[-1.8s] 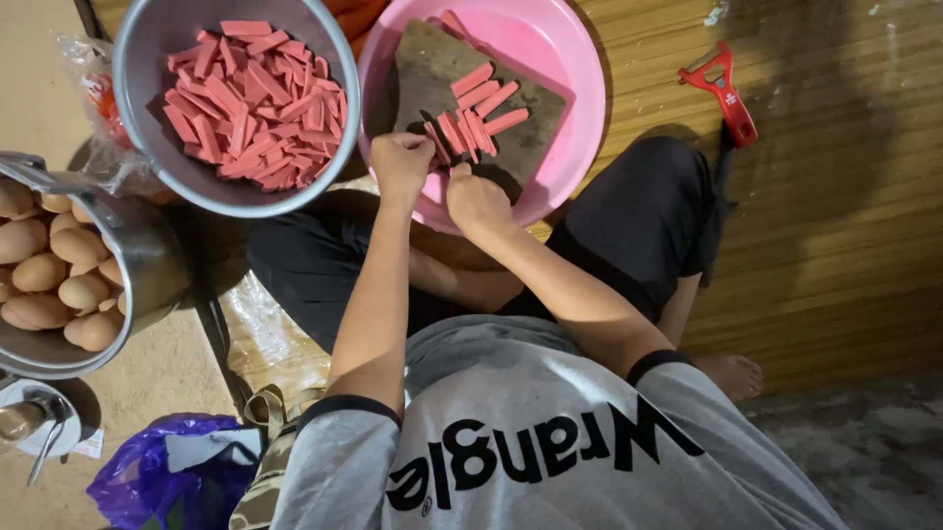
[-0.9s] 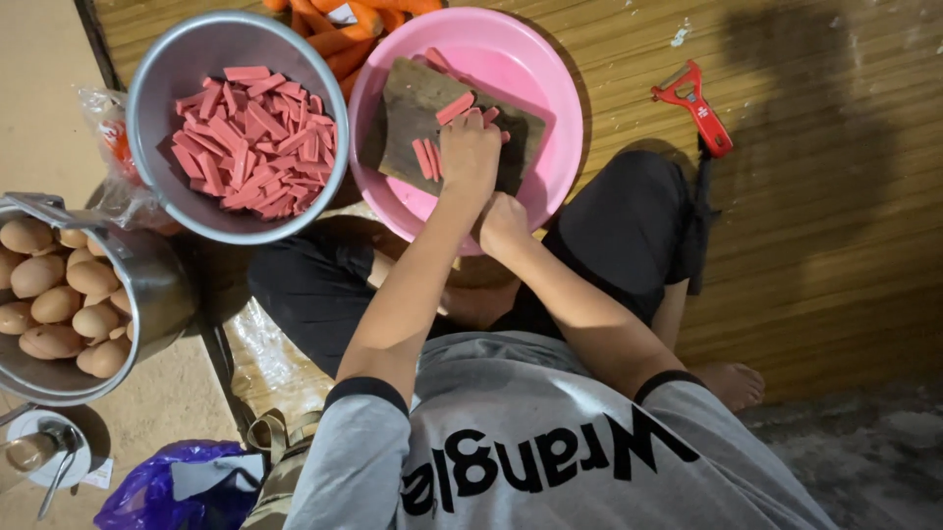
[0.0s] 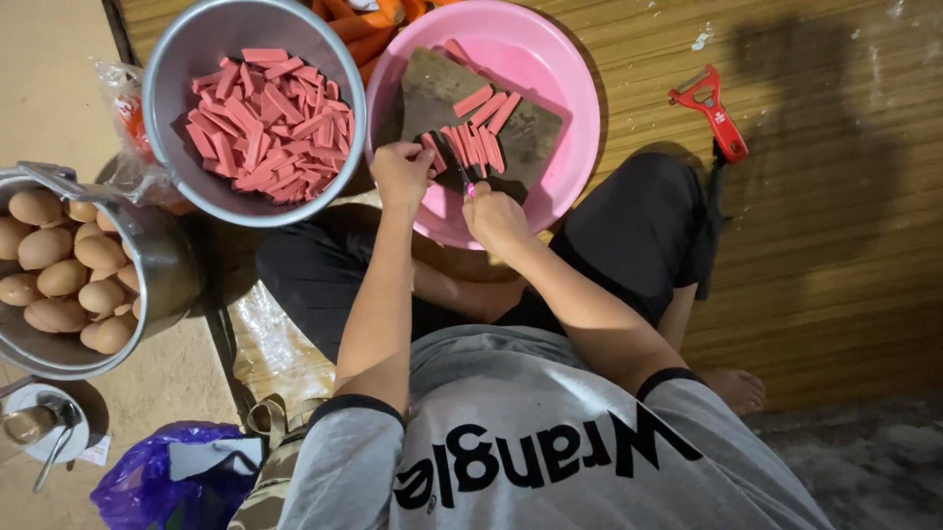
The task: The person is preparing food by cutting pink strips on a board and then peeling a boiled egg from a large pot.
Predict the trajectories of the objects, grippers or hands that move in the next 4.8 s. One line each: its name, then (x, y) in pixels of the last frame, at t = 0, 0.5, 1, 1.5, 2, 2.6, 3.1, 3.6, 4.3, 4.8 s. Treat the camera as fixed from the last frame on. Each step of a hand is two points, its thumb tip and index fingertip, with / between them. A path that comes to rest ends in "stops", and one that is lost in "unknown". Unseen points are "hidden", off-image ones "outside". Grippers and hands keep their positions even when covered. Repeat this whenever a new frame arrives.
small knife with pink handle: (457, 166) (449, 177) (446, 164) (453, 172) (447, 174) (456, 177) (480, 166) (439, 189) (462, 166) (462, 172)
short pink sausage piece: (473, 100) (473, 100) (473, 100) (473, 100) (473, 100) (473, 100) (473, 100) (483, 91) (470, 91) (454, 93)
left hand: (429, 153)/(420, 150) (427, 157)/(430, 155) (428, 157)/(431, 154) (426, 156)/(428, 153) (426, 154)/(430, 153) (426, 154)/(428, 149) (468, 95)/(466, 93) (482, 92)/(476, 92) (447, 88)/(447, 74) (457, 96)/(444, 95)
right hand: (469, 198)/(482, 203) (462, 205)/(469, 206) (466, 197)/(467, 202) (475, 204)/(477, 211) (467, 200)/(465, 206) (469, 212)/(481, 212) (490, 184)/(500, 198) (446, 205)/(458, 211) (478, 202)/(482, 198) (474, 200)/(482, 200)

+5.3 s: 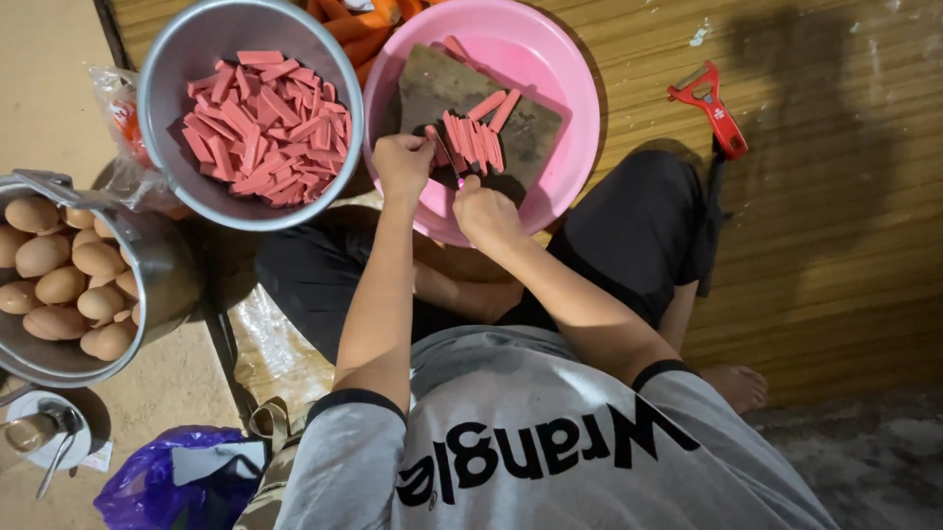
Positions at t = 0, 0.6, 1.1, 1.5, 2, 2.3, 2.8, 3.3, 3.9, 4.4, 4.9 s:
small knife with pink handle: (454, 168) (450, 165) (447, 170) (446, 171) (440, 152) (449, 175) (471, 176) (455, 181) (454, 168) (449, 172) (441, 159)
short pink sausage piece: (486, 106) (486, 106) (486, 106) (486, 106) (486, 106) (486, 106) (486, 106) (470, 74) (432, 149) stops
left hand: (431, 137)/(429, 146) (428, 147)/(427, 149) (429, 148)/(425, 144) (425, 149)/(427, 145) (425, 147)/(427, 142) (424, 148)/(425, 143) (470, 106)/(465, 108) (477, 79)/(481, 65) (427, 148)/(421, 143) stops
right hand: (462, 197)/(471, 199) (463, 195)/(466, 199) (465, 193)/(465, 199) (460, 195)/(466, 204) (452, 182)/(455, 190) (467, 204)/(472, 211) (479, 185)/(485, 209) (466, 203)/(478, 206) (460, 192)/(474, 198) (464, 201)/(467, 204) (459, 187)/(459, 191)

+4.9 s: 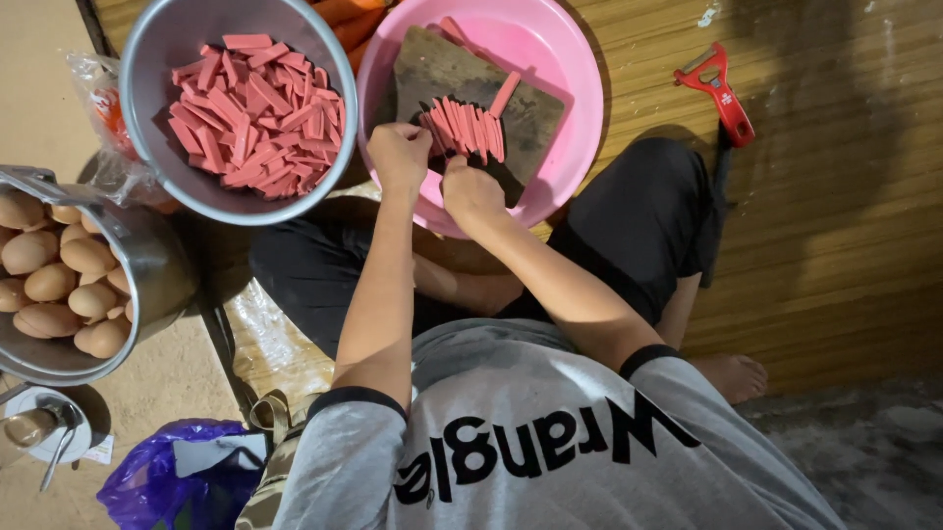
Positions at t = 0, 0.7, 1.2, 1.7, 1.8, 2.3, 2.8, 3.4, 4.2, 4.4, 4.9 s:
small knife with pink handle: (441, 146) (447, 162) (439, 147) (456, 166) (461, 166) (456, 127) (427, 165) (451, 147) (438, 165) stops
short pink sausage piece: (504, 94) (504, 94) (504, 94) (504, 94) (504, 94) (514, 91) (402, 140) (415, 140) stops
left hand: (422, 137)/(424, 133) (421, 139)/(425, 135) (421, 136)/(424, 132) (425, 138)/(430, 135) (427, 136)/(432, 134) (515, 96)/(504, 87) (404, 144)/(398, 125) (428, 131)/(420, 130) (415, 150)/(413, 148) (419, 147)/(419, 146) (421, 145)/(416, 139)
right hand: (459, 175)/(460, 179) (460, 187)/(468, 194) (456, 174)/(458, 179) (470, 193)/(479, 201) (470, 188)/(481, 199) (484, 176)/(484, 184) (443, 197)/(456, 200) (458, 181)/(472, 188) (451, 196)/(463, 201) stops

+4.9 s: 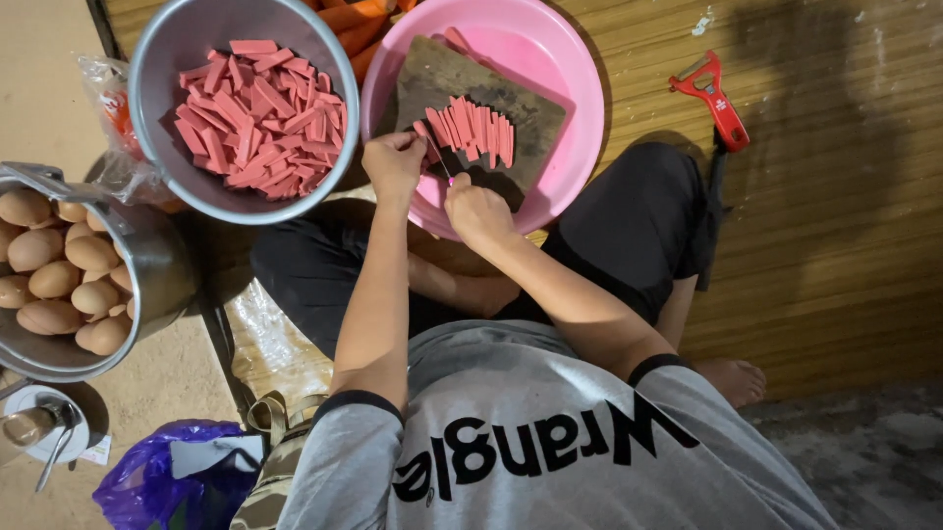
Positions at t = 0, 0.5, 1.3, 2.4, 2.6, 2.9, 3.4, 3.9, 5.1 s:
small knife with pink handle: (442, 162) (441, 157) (459, 164) (441, 161) (437, 156) (450, 173) (475, 164) (518, 105) (389, 39)
bunch of thin pink sausage strips: (473, 130) (473, 130) (473, 130) (473, 130) (473, 130) (473, 130) (473, 130) (476, 143) (249, 142)
left hand: (424, 143)/(420, 138) (425, 144)/(420, 139) (425, 151)/(422, 145) (422, 151)/(424, 143) (422, 147)/(423, 139) (421, 146)/(421, 139) (416, 146)/(419, 139) (449, 120)/(428, 123) (184, 129)/(141, 113)
right hand: (454, 192)/(465, 195) (456, 187)/(462, 191) (470, 197)/(480, 205) (459, 187)/(459, 192) (457, 182)/(457, 186) (473, 210)/(476, 211) (487, 174)/(491, 198) (524, 136)/(523, 133) (402, 80)/(406, 64)

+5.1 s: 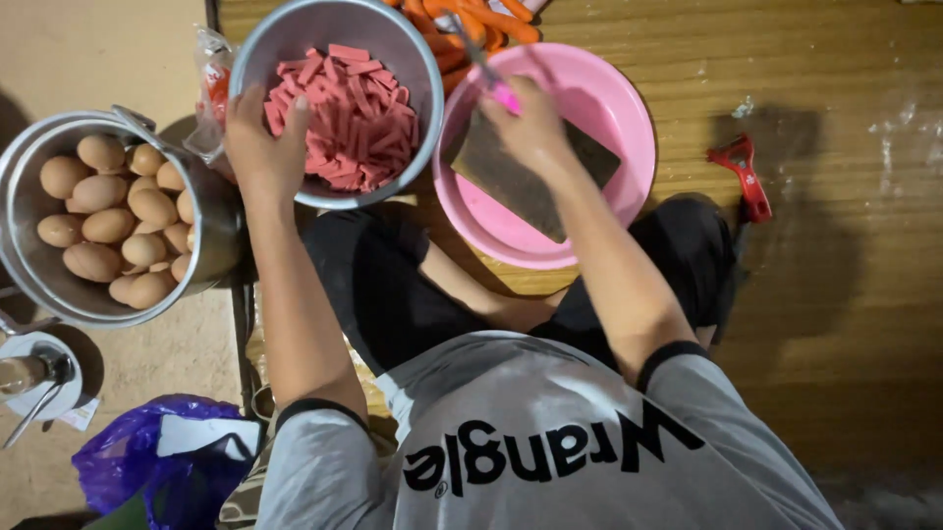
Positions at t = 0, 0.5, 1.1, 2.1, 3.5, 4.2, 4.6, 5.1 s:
small knife with pink handle: (485, 71) (603, 133) (777, 144) (620, 140) (572, 158) (575, 151) (584, 153) (573, 158)
dark wooden cutting board: (533, 165) (523, 166) (681, 84) (528, 155) stops
bunch of long pink sausage pieces: (552, 89) (552, 89) (552, 89) (483, 167) (527, 149) (527, 147) (517, 144) (517, 144)
left hand: (304, 106)/(270, 87) (453, 176)/(453, 157) (526, 145)/(475, 120) (487, 181)/(467, 126) (526, 177)/(519, 126) (505, 157)/(490, 118) (509, 189)/(463, 127) (511, 174)/(465, 132)
right hand: (489, 105)/(492, 94) (586, 154)/(596, 160) (760, 135)/(741, 148) (595, 160)/(601, 172) (573, 182)/(574, 162) (579, 180)/(582, 160) (586, 178)/(592, 165) (566, 179)/(583, 174)

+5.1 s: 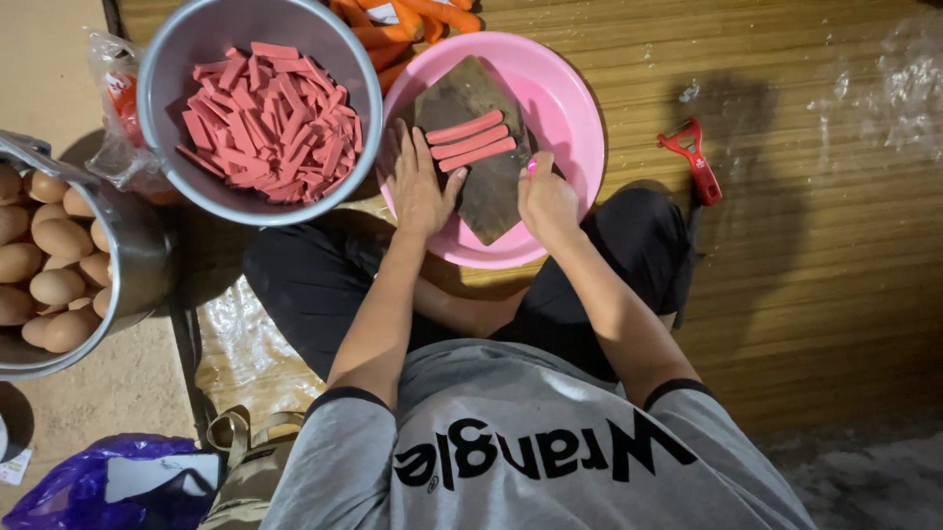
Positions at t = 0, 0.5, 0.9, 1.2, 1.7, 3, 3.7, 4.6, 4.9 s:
small knife with pink handle: (528, 150) (482, 157) (478, 157) (478, 158) (478, 158) (479, 158) (487, 176) (500, 176) (475, 196)
left hand: (467, 170)/(416, 128) (460, 168)/(419, 129) (460, 168)/(421, 129) (458, 170)/(426, 135) (459, 169)/(428, 135) (472, 171)/(451, 125) (466, 164)/(453, 130) (455, 152)/(448, 148) (453, 182)/(448, 181)
right hand: (523, 172)/(539, 166) (482, 191)/(497, 194) (481, 189)/(495, 194) (478, 189)/(494, 192) (479, 189)/(495, 194) (482, 189)/(497, 195) (492, 207)/(505, 212) (495, 205)/(503, 215) (479, 227)/(488, 233)

